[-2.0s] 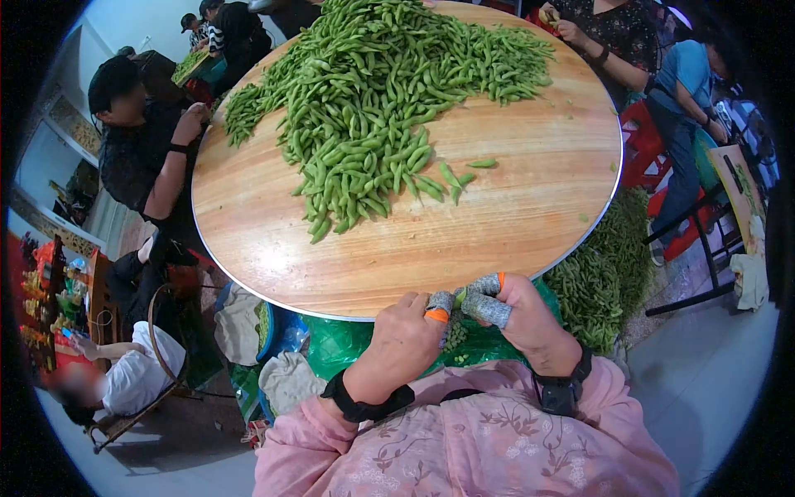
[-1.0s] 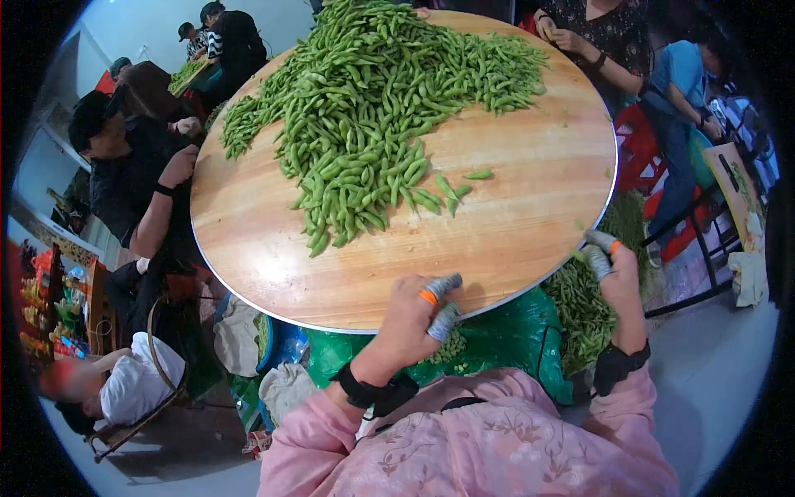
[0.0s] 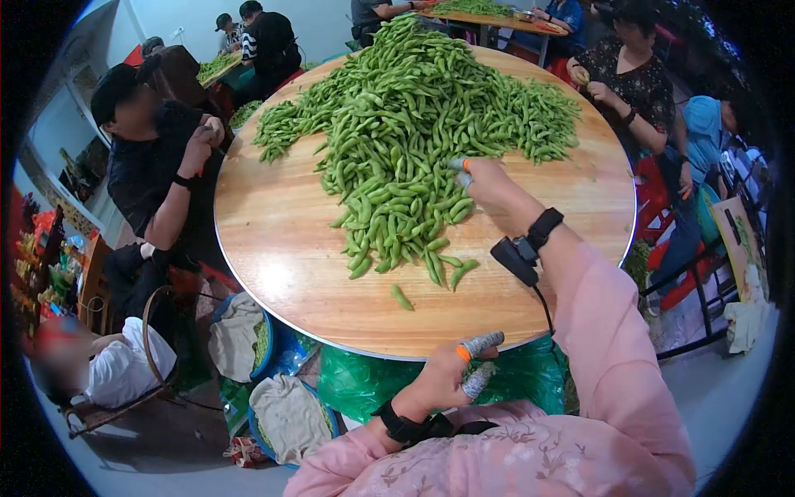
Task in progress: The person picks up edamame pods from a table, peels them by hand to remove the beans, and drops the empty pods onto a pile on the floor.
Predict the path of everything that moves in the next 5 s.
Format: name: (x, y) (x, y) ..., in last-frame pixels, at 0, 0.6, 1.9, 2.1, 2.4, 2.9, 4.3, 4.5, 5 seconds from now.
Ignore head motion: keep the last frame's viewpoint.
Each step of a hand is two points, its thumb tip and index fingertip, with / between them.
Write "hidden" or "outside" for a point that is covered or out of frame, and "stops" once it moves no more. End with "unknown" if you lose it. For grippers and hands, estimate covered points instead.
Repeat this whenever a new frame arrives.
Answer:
green edamame pod: (401, 297) (401, 297) (494, 343) (495, 345) (495, 350) (497, 350) (496, 343) (495, 348) (497, 357)
handful of green edamame pods: (457, 199) (466, 256) stops
left hand: (485, 369)/(498, 337) (451, 366)/(475, 342) (469, 364)/(476, 344) (470, 367)/(478, 349) (486, 365)/(484, 358) (486, 351)/(489, 367) (489, 345)/(490, 365) (496, 360)/(489, 357) (484, 354)/(488, 366)
right hand: (461, 181)/(452, 176) (502, 258)/(497, 257) (506, 348)/(491, 345) (505, 349)/(493, 347) (506, 352)/(496, 352) (509, 351)/(497, 347) (505, 344)/(496, 340) (505, 347)/(496, 344) (505, 359)/(498, 350)

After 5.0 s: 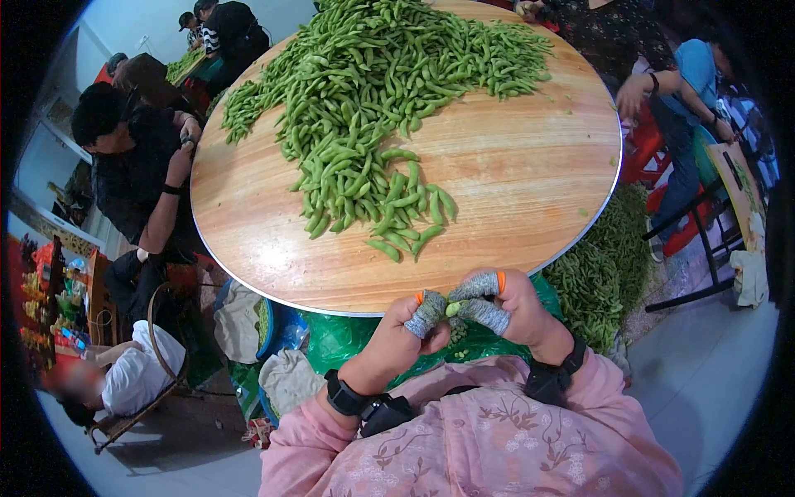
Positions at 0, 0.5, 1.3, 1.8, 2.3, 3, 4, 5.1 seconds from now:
green edamame pod: (453, 308) (445, 315) (511, 303) hidden hidden hidden hidden hidden
green edamame pod: (384, 248) (384, 248) (384, 248) (417, 270) (453, 294) (460, 290) (460, 295) (450, 299)
left hand: (440, 305)/(448, 319) (439, 306)/(447, 311) (443, 329)/(451, 312) (385, 262)/(368, 265) (445, 324)/(441, 309) (441, 318)/(440, 301) (450, 315)/(443, 309) (440, 302)/(436, 320)
right hand: (464, 309)/(454, 300) (459, 317)/(456, 301) (531, 301)/(523, 285) (557, 273)/(556, 263) (468, 290)/(455, 286) (477, 295)/(466, 293) (473, 294)/(462, 301) (456, 310)/(451, 306)

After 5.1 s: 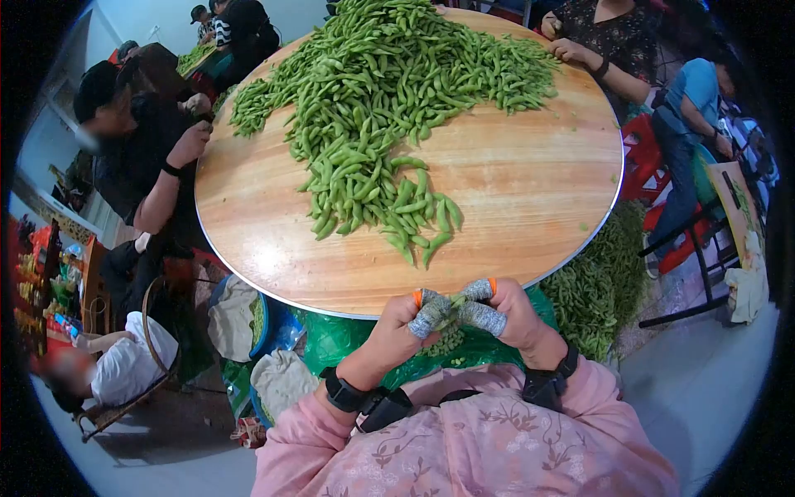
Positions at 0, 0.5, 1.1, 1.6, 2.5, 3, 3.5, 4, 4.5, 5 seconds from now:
green edamame pod: (455, 304) (441, 312) (449, 306) (534, 305) hidden hidden hidden hidden hidden hidden
green edamame pod: (401, 248) (401, 248) (401, 248) (401, 248) (454, 289) (459, 294) (456, 301) (461, 307) (459, 299) hidden
left hand: (446, 306)/(441, 324) (445, 324)/(448, 322) (440, 318)/(436, 310) (413, 303)/(422, 287) (448, 300)/(446, 300) (456, 313)/(452, 308) (447, 310)/(449, 315) (452, 313)/(448, 325) (427, 307)/(437, 299) (435, 299)/(432, 288)
right hand: (460, 315)/(456, 311) (460, 321)/(454, 316) (460, 318)/(455, 315) (552, 299)/(542, 286) (470, 297)/(458, 300) (470, 297)/(460, 300) (469, 306)/(457, 303) (468, 315)/(462, 313) (490, 298)/(485, 295) (601, 288)/(601, 281)

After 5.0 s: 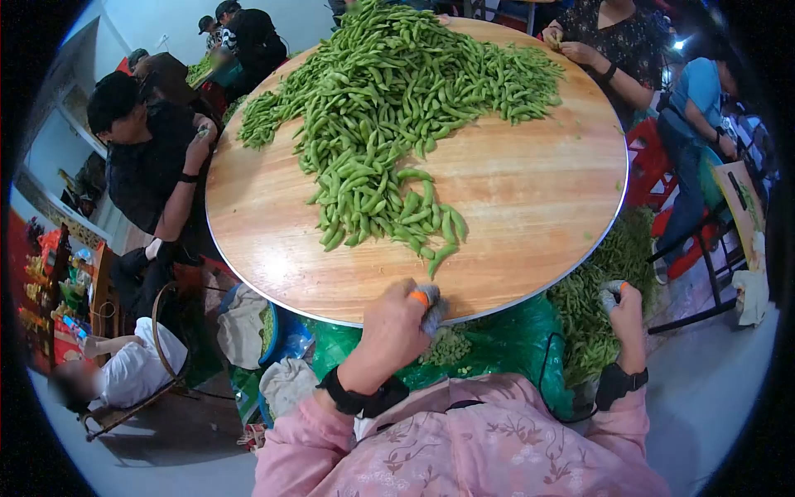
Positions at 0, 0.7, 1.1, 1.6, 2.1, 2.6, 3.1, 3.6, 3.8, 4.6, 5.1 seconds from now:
curved green edamame pod: (441, 257) (477, 274) (472, 313) (468, 300) (471, 303) (466, 302) (463, 308) (465, 305) (467, 308) (467, 311) (457, 317)
left hand: (439, 309)/(436, 298) (470, 282)/(472, 270) (454, 308)/(459, 301) (457, 330)/(456, 321) (454, 334)/(452, 320) (448, 325)/(446, 312) (459, 324)/(449, 318) (452, 323)/(447, 316) (456, 321)/(458, 321) (462, 324)/(452, 341) (447, 331)/(458, 325)
right hand: (606, 296)/(606, 289) (475, 321)/(459, 299) (500, 318)/(484, 297) (488, 312)/(476, 312) (484, 312)/(476, 316) (475, 314)/(468, 318) (472, 316)/(464, 314) (469, 315)/(461, 317) (469, 318)/(459, 313) (470, 327)/(465, 329) (471, 325)/(466, 320)

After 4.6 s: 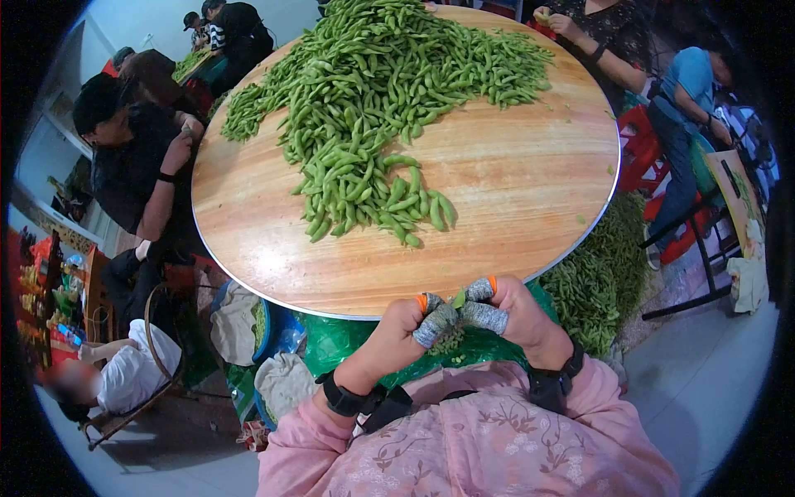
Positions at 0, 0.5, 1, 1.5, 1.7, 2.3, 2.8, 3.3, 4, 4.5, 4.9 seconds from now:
curved green edamame pod: (458, 299) (448, 305) (453, 300) (459, 306) (461, 307) (459, 306) (458, 311) (462, 326) hidden hidden hidden
green edamame pod: hidden hidden hidden hidden hidden hidden hidden hidden (407, 250) (453, 292) (458, 290)
left hand: (453, 313)/(444, 331) (438, 321)/(450, 314) (441, 316)/(443, 302) (451, 325)/(448, 303) (449, 327)/(450, 303) (448, 326)/(449, 311) (443, 323)/(441, 307) (441, 329)/(452, 317) (410, 263)/(404, 252) (447, 312)/(432, 277) (458, 312)/(442, 279)
right hand: (462, 316)/(457, 318) (463, 313)/(458, 309) (468, 309)/(461, 304) (472, 310)/(462, 311) (473, 309)/(466, 313) (468, 309)/(463, 313) (472, 317)/(466, 311) (492, 320)/(479, 310) (507, 298)/(500, 287) (470, 296)/(457, 302) (468, 301)/(462, 305)

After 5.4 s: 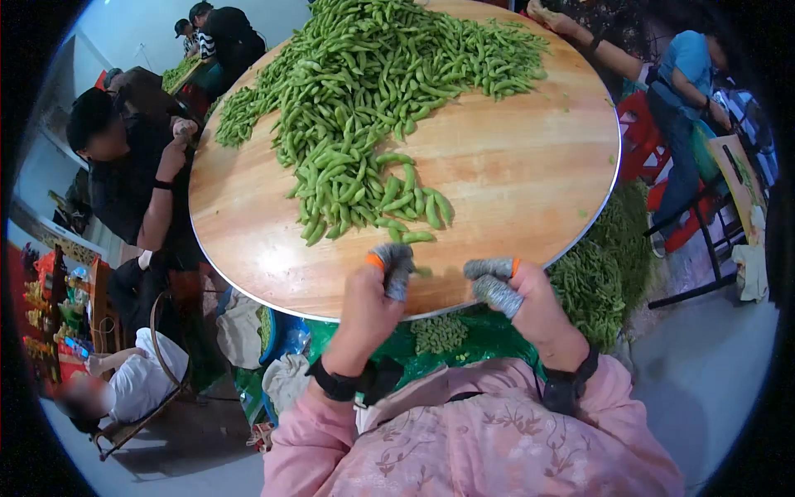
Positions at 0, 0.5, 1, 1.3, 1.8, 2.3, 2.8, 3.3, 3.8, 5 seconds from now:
green edamame pod: (420, 271) (443, 288) (465, 291) (466, 295) (469, 298) (466, 297) (500, 314) hidden hidden hidden
green edamame pod: (419, 236) (419, 236) (419, 236) (419, 236) (419, 236) (419, 236) (419, 236) (430, 238) (450, 289) hidden
left hand: (407, 272)/(410, 260) (445, 293)/(455, 265) (462, 317)/(462, 314) (459, 312)/(468, 324) (463, 321)/(467, 324) (457, 313)/(456, 311) (445, 321)/(455, 309) (419, 247)/(410, 242) (450, 285)/(454, 289) (395, 274)/(405, 263)
right hand: (479, 288)/(469, 280) (477, 307)/(466, 288) (474, 297)/(462, 298) (479, 308)/(466, 307) (475, 305)/(467, 306) (473, 312)/(467, 310) (515, 311)/(503, 304) (530, 292)/(524, 277) (472, 286)/(458, 275) (514, 283)/(511, 268)

